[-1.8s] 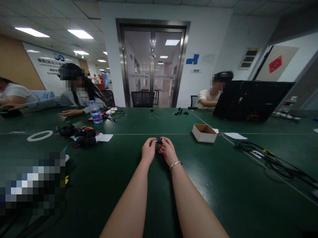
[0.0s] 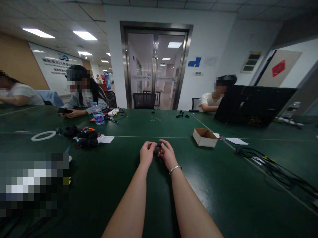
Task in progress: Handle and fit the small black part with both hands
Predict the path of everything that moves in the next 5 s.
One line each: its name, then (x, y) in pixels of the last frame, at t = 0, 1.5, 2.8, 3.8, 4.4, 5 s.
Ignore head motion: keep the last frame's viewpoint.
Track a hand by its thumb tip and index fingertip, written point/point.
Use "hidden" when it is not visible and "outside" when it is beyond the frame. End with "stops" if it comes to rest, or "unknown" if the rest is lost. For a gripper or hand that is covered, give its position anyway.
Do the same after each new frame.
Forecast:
left hand: (154, 143)/(154, 145) (155, 143)/(151, 136) (155, 142)/(153, 137) (155, 142)/(154, 141) stops

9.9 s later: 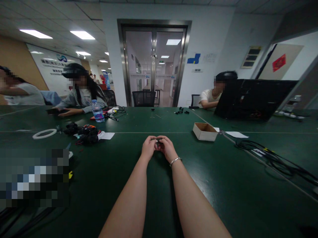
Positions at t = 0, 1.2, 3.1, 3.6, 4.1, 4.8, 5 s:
small black part with metal tip: (158, 141) (153, 137) hidden (279, 195) (184, 152) (159, 145) (159, 146)

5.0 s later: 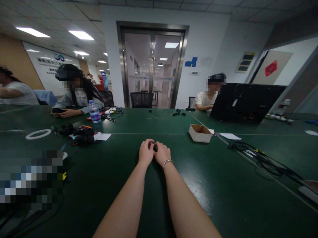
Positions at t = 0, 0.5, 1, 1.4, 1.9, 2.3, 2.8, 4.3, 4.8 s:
small black part with metal tip: (155, 147) (156, 142) (154, 141) stops
left hand: (151, 144)/(154, 142) (151, 142)/(151, 141) (148, 142)/(149, 139) (149, 141)/(150, 140) (149, 141)/(149, 140) (148, 140)/(149, 141) (148, 139)/(149, 142) stops
right hand: (153, 148)/(154, 147) (155, 142)/(155, 139) (157, 143)/(155, 139) (156, 142)/(156, 138) (155, 142)/(156, 137) stops

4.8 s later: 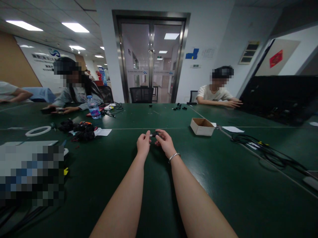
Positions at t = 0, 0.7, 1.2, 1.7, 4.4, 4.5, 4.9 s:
left hand: (149, 131)/(150, 138) (153, 134)/(152, 132) (152, 133)/(152, 136) (151, 132)/(151, 140) (188, 150)/(194, 148) (165, 132)/(167, 126) (153, 136)/(154, 137)

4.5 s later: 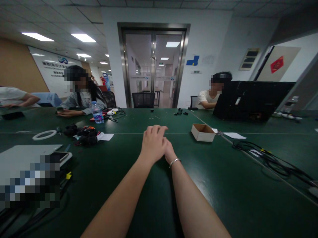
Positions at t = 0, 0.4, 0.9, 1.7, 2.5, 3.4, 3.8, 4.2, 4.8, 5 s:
left hand: (165, 138)/(167, 132) (154, 142)/(155, 142) (152, 142)/(154, 139) (152, 140)/(152, 140) unknown

